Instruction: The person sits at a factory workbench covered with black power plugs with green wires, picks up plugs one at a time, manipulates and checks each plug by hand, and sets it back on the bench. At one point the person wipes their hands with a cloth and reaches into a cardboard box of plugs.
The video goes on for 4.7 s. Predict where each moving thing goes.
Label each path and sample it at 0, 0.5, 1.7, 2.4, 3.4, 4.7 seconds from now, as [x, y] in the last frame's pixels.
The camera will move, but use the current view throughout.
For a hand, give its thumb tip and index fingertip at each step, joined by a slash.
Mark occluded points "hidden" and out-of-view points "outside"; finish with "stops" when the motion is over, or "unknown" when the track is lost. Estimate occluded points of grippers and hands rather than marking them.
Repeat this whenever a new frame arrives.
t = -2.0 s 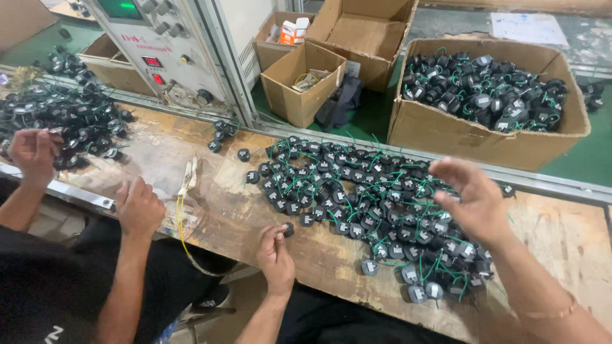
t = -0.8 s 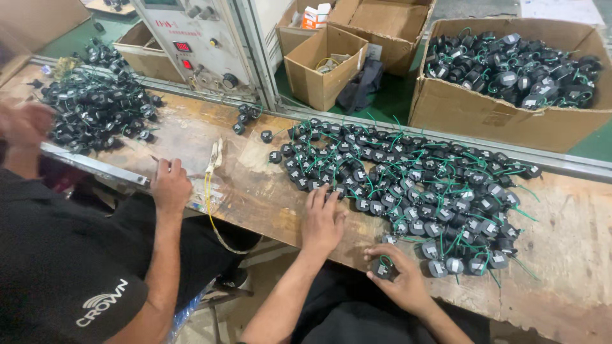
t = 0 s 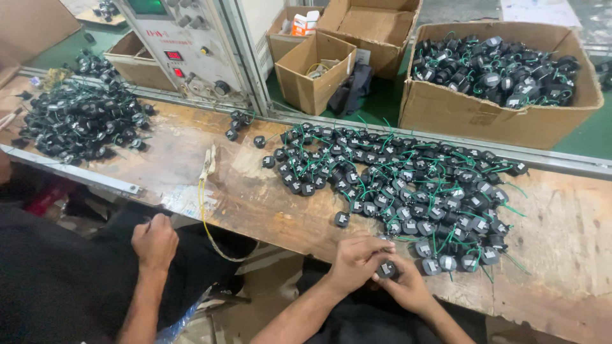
bunch of black plugs with green wires: [387, 269] [377, 273] [384, 265] [395, 280] [393, 277] [401, 260]
black plug with green wire: [341, 220] [341, 220] [384, 264] hidden hidden hidden
left hand: [389, 254]/[390, 243] [369, 252]/[357, 247] [376, 262]/[375, 258] [334, 212]/[332, 204] [376, 264]/[370, 258] [386, 242]/[387, 236]
right hand: [371, 275]/[370, 256] [368, 281]/[371, 264] [374, 275]/[377, 258] [370, 288]/[381, 277] [372, 281]/[381, 258] [404, 268]/[396, 245]

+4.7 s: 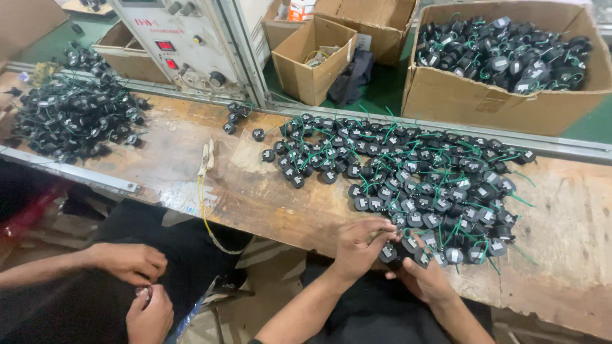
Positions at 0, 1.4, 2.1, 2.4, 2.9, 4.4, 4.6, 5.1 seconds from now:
bunch of black plugs with green wires: [405, 251] [409, 241] [408, 245] [399, 257] [534, 131] hidden hidden hidden
black plug with green wire: hidden [342, 228] [394, 251] [383, 266] hidden hidden hidden hidden
left hand: [390, 234]/[391, 228] [343, 225]/[346, 220] [379, 254]/[381, 246] [385, 256]/[369, 254] [286, 196]/[276, 190] [373, 262]/[374, 254] [382, 253]/[367, 248] [282, 132]/[258, 122]
right hand: [408, 259]/[400, 235] [405, 258]/[413, 228] [400, 262]/[406, 229] [383, 278]/[392, 248] [509, 148]/[541, 122] [371, 272]/[369, 257] [367, 279]/[370, 260] [374, 278]/[371, 257]

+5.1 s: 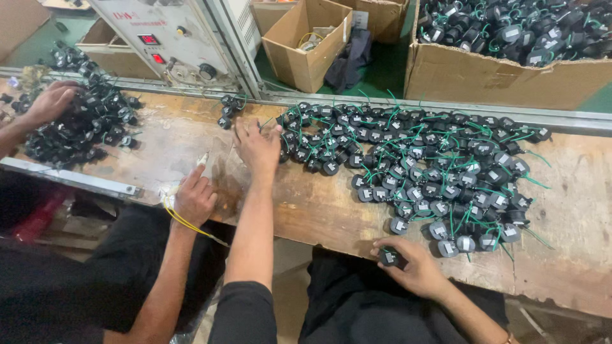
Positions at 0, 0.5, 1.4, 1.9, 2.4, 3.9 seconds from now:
bunch of black plugs with green wires: [389, 256] [392, 256] [379, 263] [384, 259] [385, 251] [386, 260]
small cluster of black plugs: [229, 109] [242, 108] [318, 166] hidden hidden hidden
left hand: [280, 123]/[254, 113] [261, 96]/[232, 85] [330, 160]/[321, 152] [344, 241]/[337, 228] [343, 244]/[345, 238] [378, 243]/[384, 241]
right hand: [383, 267]/[378, 246] [390, 267]/[381, 247] [372, 269]/[368, 254] [376, 268]/[372, 257] [376, 268]/[373, 241] [379, 281]/[377, 244]

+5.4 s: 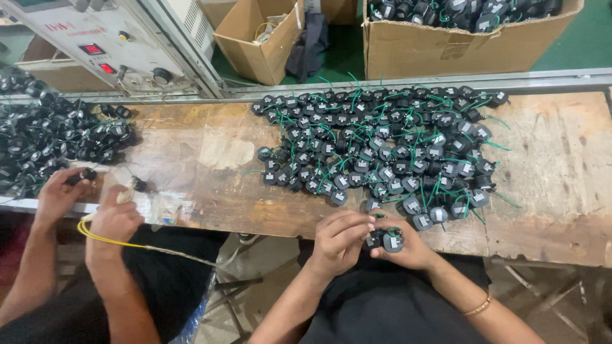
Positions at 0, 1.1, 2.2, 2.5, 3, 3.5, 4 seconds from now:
bunch of black plugs with green wires: [385, 239] [391, 221] [387, 224] [391, 217] [390, 221] [384, 226] [378, 229]
left hand: [365, 230]/[368, 225] [293, 198]/[292, 190] [324, 217]/[315, 212] [314, 201]/[313, 195] [362, 216]/[362, 214] [361, 232]/[347, 230] [300, 186]/[301, 176]
right hand: [371, 256]/[366, 229] [396, 230]/[380, 211] [384, 237]/[377, 216] [399, 225]/[385, 205] [385, 236]/[384, 206] [380, 244]/[380, 216] [383, 238]/[368, 206]

